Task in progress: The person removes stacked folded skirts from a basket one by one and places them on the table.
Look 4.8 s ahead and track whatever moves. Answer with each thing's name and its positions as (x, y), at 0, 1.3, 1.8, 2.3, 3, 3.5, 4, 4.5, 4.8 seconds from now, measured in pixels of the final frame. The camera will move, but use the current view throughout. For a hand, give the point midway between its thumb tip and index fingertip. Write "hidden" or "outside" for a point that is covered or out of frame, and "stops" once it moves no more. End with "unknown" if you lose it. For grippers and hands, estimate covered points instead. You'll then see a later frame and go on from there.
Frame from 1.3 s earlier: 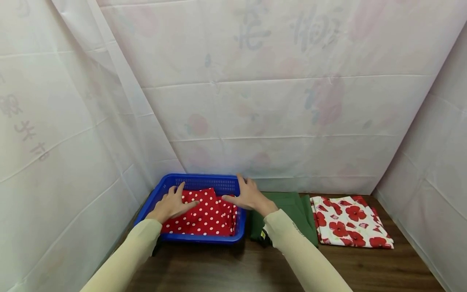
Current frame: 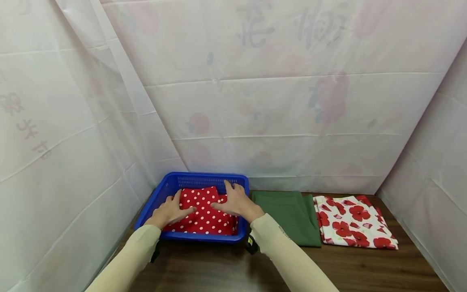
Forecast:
left hand: (180, 202) (175, 207) (170, 210) (172, 209) (174, 208) (176, 208) (182, 211) stops
right hand: (211, 194) (210, 212) (214, 210) (214, 212) (210, 212) (211, 213) (212, 213) (210, 211) (209, 208)

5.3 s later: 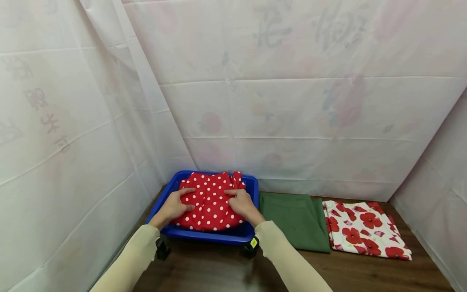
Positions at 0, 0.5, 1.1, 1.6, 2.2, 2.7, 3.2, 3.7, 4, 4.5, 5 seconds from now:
red skirt with white polka dots: (211, 201) (216, 196) (230, 199) (245, 208) (264, 215) (283, 228) (295, 248) (294, 266) (295, 277) (295, 269) (295, 268)
left hand: (188, 199) (192, 193) (206, 195) (220, 203) (238, 208) (256, 219) (269, 239) (269, 266) (266, 278) (266, 273) (267, 271)
right hand: (221, 197) (227, 189) (243, 195) (257, 205) (277, 213) (295, 224) (306, 244) (308, 270) (311, 279) (312, 275) (313, 273)

